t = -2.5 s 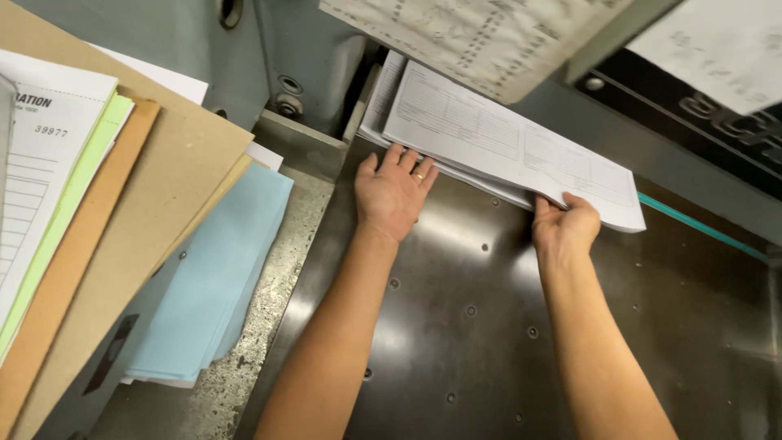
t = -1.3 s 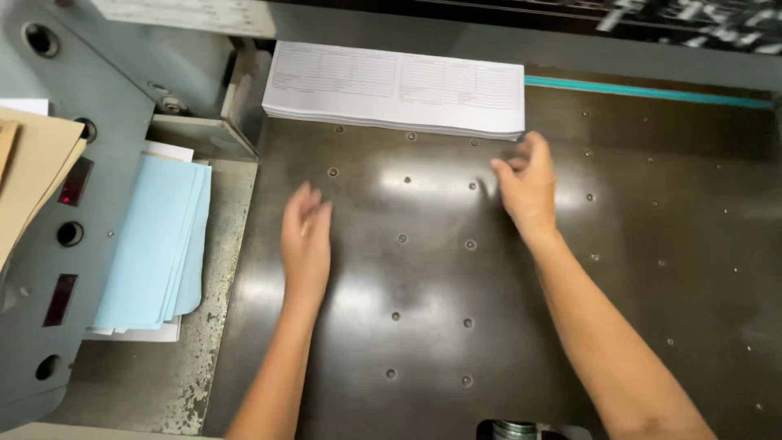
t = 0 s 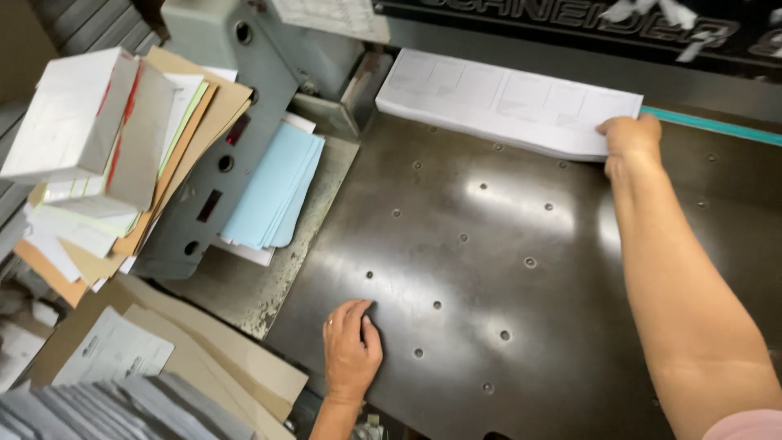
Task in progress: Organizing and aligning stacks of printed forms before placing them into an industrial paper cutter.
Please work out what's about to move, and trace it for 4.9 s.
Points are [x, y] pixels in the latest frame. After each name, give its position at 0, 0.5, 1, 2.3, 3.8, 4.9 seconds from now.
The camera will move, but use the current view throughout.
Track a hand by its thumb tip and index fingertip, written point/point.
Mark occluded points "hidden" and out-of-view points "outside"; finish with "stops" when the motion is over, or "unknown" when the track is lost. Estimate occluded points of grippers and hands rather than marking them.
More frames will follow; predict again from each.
stack of printed white forms: [507, 105] hidden hidden hidden [528, 116] [528, 116]
stack of printed white forms: hidden outside outside outside [534, 369] [559, 382]
left hand: [365, 316]/[364, 297] [389, 339]/[387, 316] outside outside outside [374, 385]/[368, 358]
right hand: [601, 123]/[615, 110] [437, 189]/[437, 181] unknown

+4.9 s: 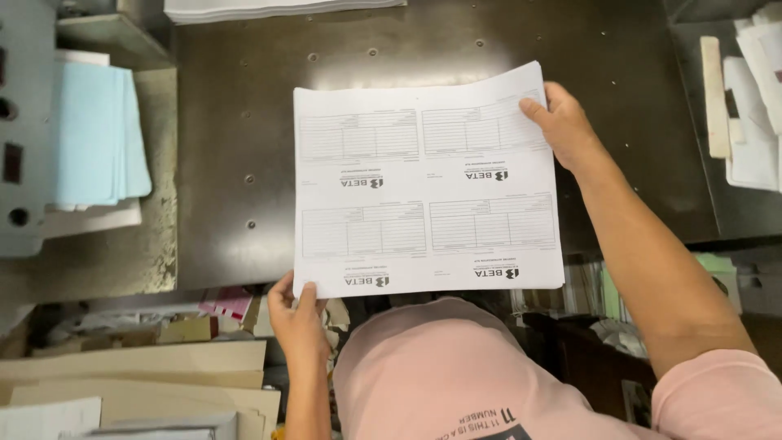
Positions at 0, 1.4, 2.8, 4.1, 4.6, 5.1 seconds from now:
stack of printed white forms: [425, 187] [438, 193] [501, 252] [368, 143] [337, 205] [333, 220]
left hand: [312, 282]/[298, 274] [321, 254]/[310, 246] [227, 289]/[208, 264] [221, 135]/[219, 139] [292, 227]/[233, 212] [338, 322]/[322, 309]
right hand: [524, 107]/[523, 89] [499, 91]/[493, 74] [666, 83]/[662, 27] [487, 166]/[478, 155] [435, 239]/[423, 234] [506, 180]/[472, 194]

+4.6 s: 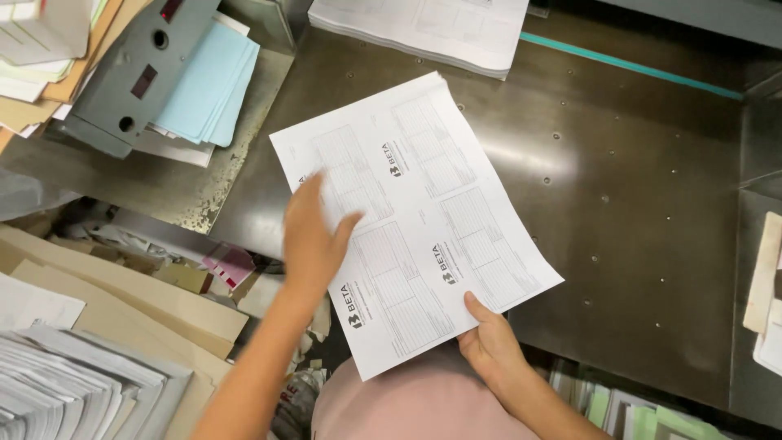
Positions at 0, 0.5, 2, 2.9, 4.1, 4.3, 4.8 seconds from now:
stack of printed white forms: [413, 222] [402, 228] [357, 171] [406, 191] [387, 168] [388, 168] [350, 105]
left hand: [359, 217]/[321, 180] [349, 317]/[340, 297] [216, 193]/[237, 182] [238, 240]/[219, 211] [246, 244]/[237, 222] [252, 243]/[247, 222] [333, 258]/[329, 241]
right hand: [471, 293]/[461, 283] [564, 277]/[525, 272] [479, 128]/[461, 129] [566, 126]/[553, 100] [518, 154]/[516, 117] [506, 166]/[505, 128] [510, 49]/[506, 32]

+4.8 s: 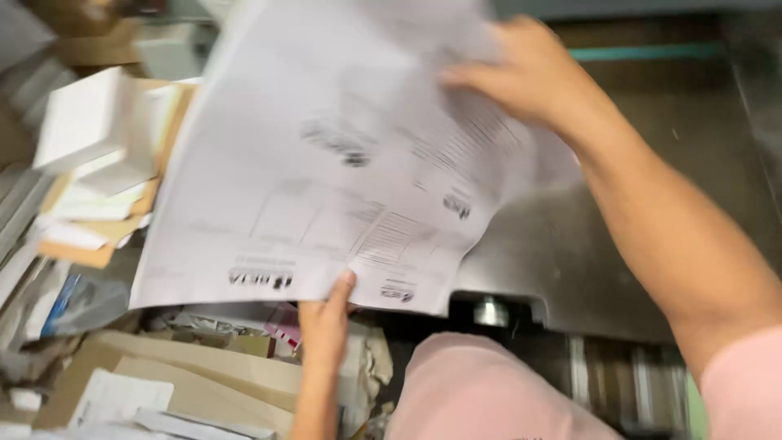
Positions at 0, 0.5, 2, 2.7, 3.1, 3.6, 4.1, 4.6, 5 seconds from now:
stack of printed white forms: [342, 159] [453, 212] [445, 234] [476, 207] [477, 224] [533, 200] [532, 278] [512, 255] [487, 252]
left hand: [358, 281]/[355, 269] [445, 283]/[449, 274] [357, 192]/[357, 188] [307, 240]/[306, 221] [329, 267]/[321, 252] [393, 168]/[392, 147] [550, 171]/[557, 146] [423, 332]/[410, 302] [383, 304]/[383, 270]
right hand: [448, 87]/[445, 74] [432, 148]/[439, 112] [533, 162]/[522, 173] [671, 176]/[677, 143] [636, 218]/[653, 178] [642, 274]/[650, 245] [559, 369]/[559, 361] [556, 345]/[551, 332] [576, 338]/[561, 324]

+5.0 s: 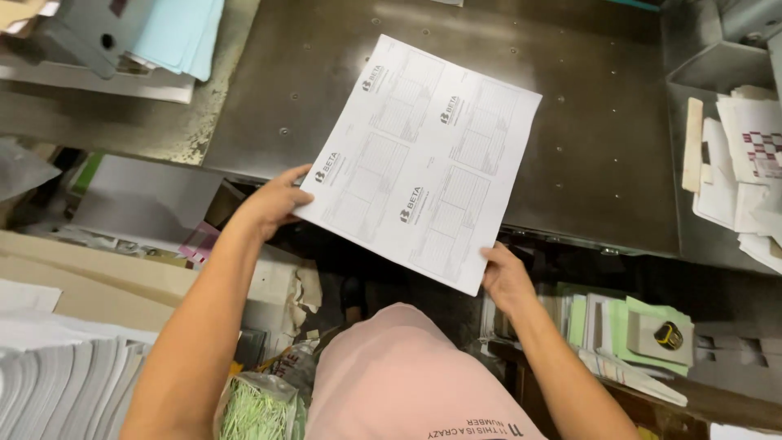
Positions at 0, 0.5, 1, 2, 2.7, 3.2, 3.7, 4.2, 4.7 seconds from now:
stack of printed white forms: [422, 159] [403, 191] [345, 219] outside outside outside hidden hidden hidden
left hand: [311, 197]/[315, 168] [342, 275]/[338, 259] [245, 282]/[244, 248] [274, 7]/outside [353, 2]/[363, 7] outside [250, 235]/[233, 225] outside outside
right hand: [487, 247]/[475, 239] [422, 282]/[409, 268] [437, 255]/[443, 234] [439, 46]/[447, 34] [437, 5]/[444, 7] outside [272, 93]/[267, 91] [299, 185]/[290, 177] [198, 344]/[191, 342]

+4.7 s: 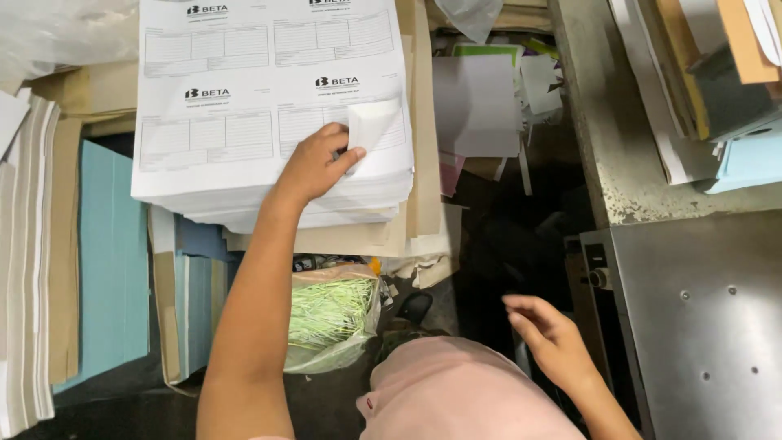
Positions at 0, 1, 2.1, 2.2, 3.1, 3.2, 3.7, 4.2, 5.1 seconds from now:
stack of printed white forms: [274, 92] [391, 153] outside outside outside outside outside outside outside
left hand: [362, 153]/[358, 150] [244, 236]/[267, 215] outside outside outside outside outside outside outside
right hand: [516, 316]/[508, 300] [505, 212]/[504, 198] outside outside outside outside outside outside outside

